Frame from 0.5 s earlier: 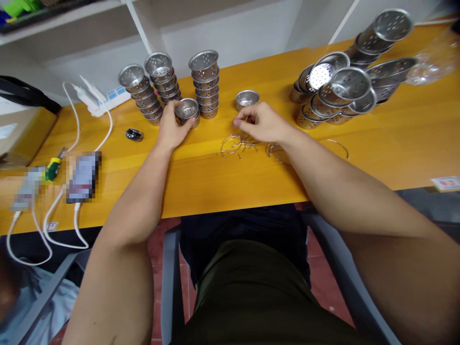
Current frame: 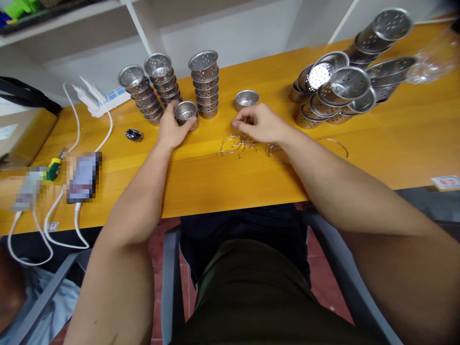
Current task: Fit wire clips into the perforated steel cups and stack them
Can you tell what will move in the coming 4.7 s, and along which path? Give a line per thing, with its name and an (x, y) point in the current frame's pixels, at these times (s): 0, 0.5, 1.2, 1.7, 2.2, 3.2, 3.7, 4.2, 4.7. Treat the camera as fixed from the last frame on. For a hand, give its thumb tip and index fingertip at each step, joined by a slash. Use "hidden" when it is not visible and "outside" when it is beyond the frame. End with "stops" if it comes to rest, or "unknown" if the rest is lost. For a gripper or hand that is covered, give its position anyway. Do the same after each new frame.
perforated steel cup: (247, 100) (247, 100) (240, 98) (216, 126) (215, 128) (194, 115) (186, 109) (185, 109) (181, 106)
left hand: (196, 121)/(181, 102) (198, 124)/(183, 105) (204, 119)/(192, 100) (225, 148)/(221, 112) (223, 153)/(222, 118) unknown
right hand: (227, 129)/(234, 129) (225, 122)/(236, 124) (232, 112)/(240, 113) (219, 145)/(224, 145) (221, 140)/(225, 142) (228, 139)/(229, 136) (228, 141)/(227, 139) stops

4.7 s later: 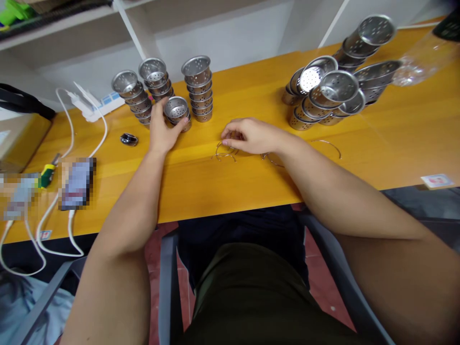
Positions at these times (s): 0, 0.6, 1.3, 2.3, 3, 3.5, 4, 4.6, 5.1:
perforated steel cup: hidden hidden hidden hidden hidden hidden (257, 108) (206, 130) (203, 127)
perforated steel cup: (336, 89) (336, 89) (332, 92) (342, 71) (357, 62) (328, 76) (282, 82) (234, 99) (251, 100)
perforated steel cup: hidden hidden hidden (324, 80) (329, 76) (311, 86) (266, 93) (220, 111) (246, 111)
left hand: (190, 123)/(170, 101) (185, 115)/(171, 101) (184, 113)/(161, 93) (180, 112)/(163, 96) (184, 113)/(166, 98) (196, 116)/(179, 100) (228, 148)/(213, 106) (215, 152)/(202, 112) (213, 147)/(201, 110)
right hand: (222, 144)/(222, 143) (219, 134)/(223, 132) (318, 94)/(351, 42) (306, 113)/(329, 56) (311, 93)/(347, 52) (298, 111)/(319, 62) (257, 112)/(268, 74) (214, 114)/(219, 94) (236, 120)/(246, 90)

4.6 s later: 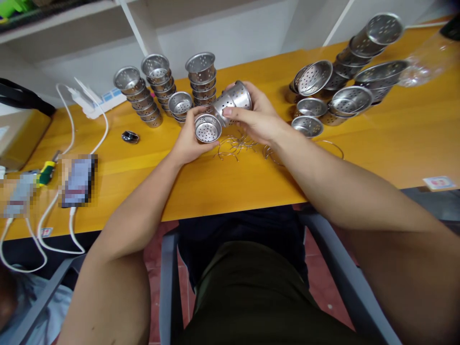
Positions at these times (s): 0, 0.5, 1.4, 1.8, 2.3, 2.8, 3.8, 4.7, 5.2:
perforated steel cup: (208, 128) (206, 126) (210, 136) (210, 133) (186, 106) (183, 105) (178, 102) (181, 107) (179, 104)
perforated steel cup: (238, 98) (253, 98) (258, 101) stops
perforated steel cup: (223, 109) (249, 110) (254, 113) stops
left hand: (217, 151)/(204, 111) (215, 146)/(203, 108) (218, 157)/(216, 131) (222, 153)/(215, 130) (197, 126)/(180, 94) unknown
right hand: (217, 113)/(222, 92) (238, 118)/(249, 89) (220, 147)/(219, 150) (205, 144)/(220, 139) (221, 131)/(234, 129) (223, 145)/(224, 144) (222, 142)/(222, 144) stops

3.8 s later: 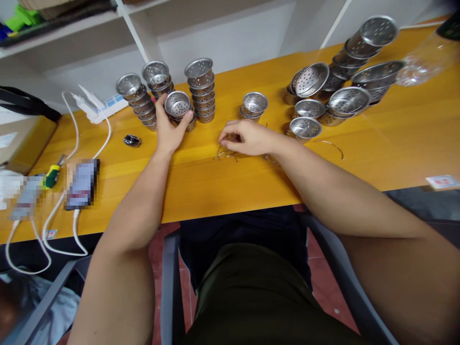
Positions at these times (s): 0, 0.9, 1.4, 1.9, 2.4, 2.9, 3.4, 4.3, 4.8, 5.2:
perforated steel cup: (255, 103) (255, 103) (255, 103) (252, 103) (232, 89) (211, 138) (210, 135) (167, 93) (174, 100) (176, 101)
left hand: (187, 118)/(171, 93) (194, 125)/(176, 100) (192, 118)/(177, 102) (188, 123)/(169, 99) (218, 139)/(198, 97) (224, 159)/(215, 128) (223, 156)/(217, 126) (177, 106)/(152, 83) (183, 108)/(165, 88) (185, 109)/(166, 90)
right hand: (222, 144)/(221, 146) (220, 142)/(221, 144) (219, 144)/(220, 146) (237, 106)/(242, 102) (227, 114)/(221, 116) (221, 151)/(222, 153) (218, 147)/(222, 144) (218, 136)/(221, 134) (218, 135)/(221, 136) (227, 116)/(234, 121)

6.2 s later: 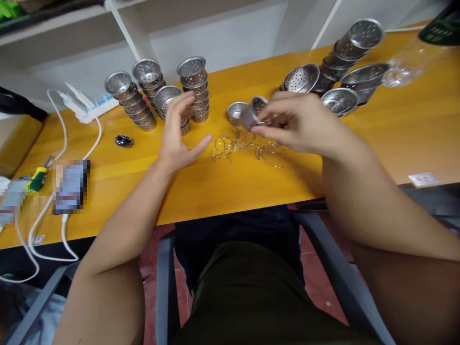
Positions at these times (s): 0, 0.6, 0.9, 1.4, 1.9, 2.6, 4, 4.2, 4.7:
perforated steel cup: (184, 129) (184, 129) (184, 129) (184, 129) (184, 129) (184, 129) (190, 140) stops
perforated steel cup: (179, 123) (179, 123) (179, 123) (179, 123) (179, 123) (179, 123) (187, 134) stops
perforated steel cup: (171, 111) (171, 111) (171, 111) (171, 111) (171, 111) hidden (180, 126) stops
perforated steel cup: (168, 100) (168, 100) (168, 100) (168, 100) (168, 100) hidden (176, 117) stops
perforated steel cup: (254, 113) (201, 133) (202, 132) (148, 93) (154, 87) hidden (174, 101) stops
left hand: (210, 144)/(196, 98) (216, 153)/(207, 114) (213, 154)/(207, 115) (168, 116)/(130, 77) (169, 100)/(173, 88) unknown
right hand: (247, 132)/(257, 129) (201, 144)/(211, 142) (202, 133)/(212, 135) (217, 153)/(217, 149) (211, 147)/(212, 147) (210, 150)/(211, 151) (171, 138)/(153, 99) (175, 135)/(154, 101) (179, 123)/(159, 103)

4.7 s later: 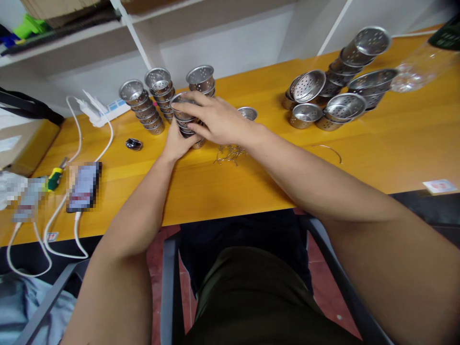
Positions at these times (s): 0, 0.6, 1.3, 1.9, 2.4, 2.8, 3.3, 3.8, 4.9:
perforated steel cup: (198, 143) (192, 130) stops
perforated steel cup: (194, 137) (190, 123) (186, 124) stops
perforated steel cup: (188, 130) (188, 117) (183, 116) stops
perforated steel cup: (185, 122) (185, 109) (178, 107) stops
perforated steel cup: (247, 115) (242, 119) (236, 128) (205, 137) (207, 135) (204, 133) (205, 131) (212, 128) (202, 71)
perforated steel cup: (184, 106) (181, 96) (171, 94) stops
left hand: (203, 137)/(189, 110) (196, 138)/(176, 117) (162, 106)/(150, 122) (219, 157)/(212, 124) (222, 155)/(209, 125) (211, 143)/(204, 126) (214, 150)/(201, 120) (214, 148)/(207, 121) (217, 154)/(216, 139)
right hand: (187, 127)/(169, 109) (238, 114)/(240, 113) (233, 130)/(239, 127) (206, 150)/(217, 149) (203, 145)/(216, 140) (235, 118)/(243, 124) (212, 148)/(210, 121) (205, 144)/(203, 116) (203, 70)/(208, 45)

